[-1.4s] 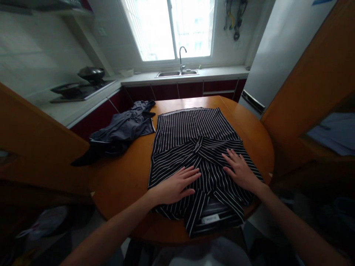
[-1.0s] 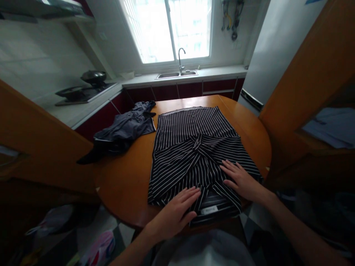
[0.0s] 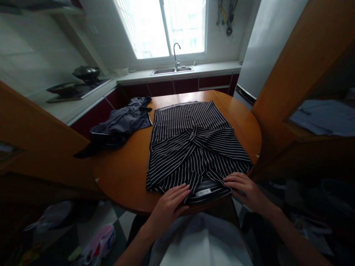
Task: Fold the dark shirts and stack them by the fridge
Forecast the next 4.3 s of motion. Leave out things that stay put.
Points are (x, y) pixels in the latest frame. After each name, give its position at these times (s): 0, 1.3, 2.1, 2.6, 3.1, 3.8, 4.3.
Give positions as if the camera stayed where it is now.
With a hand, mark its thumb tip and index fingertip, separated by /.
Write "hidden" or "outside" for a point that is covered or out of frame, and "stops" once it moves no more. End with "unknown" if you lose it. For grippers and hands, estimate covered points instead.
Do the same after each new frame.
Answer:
black shirt with white stripes: (194, 148) (192, 142) stops
left hand: (184, 203)/(192, 191) (165, 180)/(166, 177) (165, 185)/(163, 193) (203, 188)/(203, 168) (195, 190)/(192, 170) (174, 202)/(176, 183) (184, 185)/(191, 169)
right hand: (231, 190)/(223, 185) (245, 162)/(243, 161) (241, 166)/(244, 171) (204, 184)/(201, 166) (220, 181)/(217, 163) (225, 182)/(223, 165) (213, 179)/(199, 169)

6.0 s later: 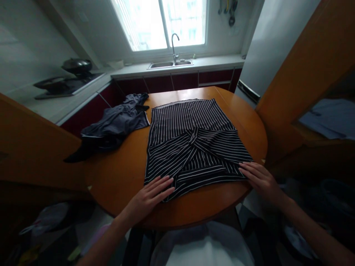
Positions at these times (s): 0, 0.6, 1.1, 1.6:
black shirt with white stripes: (194, 145) (194, 142) (190, 136) (190, 136)
left hand: (160, 196)/(174, 190) (174, 187)/(181, 183) (173, 150)/(173, 152) (148, 153)/(149, 151)
right hand: (249, 177)/(238, 170) (235, 173)/(227, 172) (214, 140)/(215, 142) (237, 138)/(237, 138)

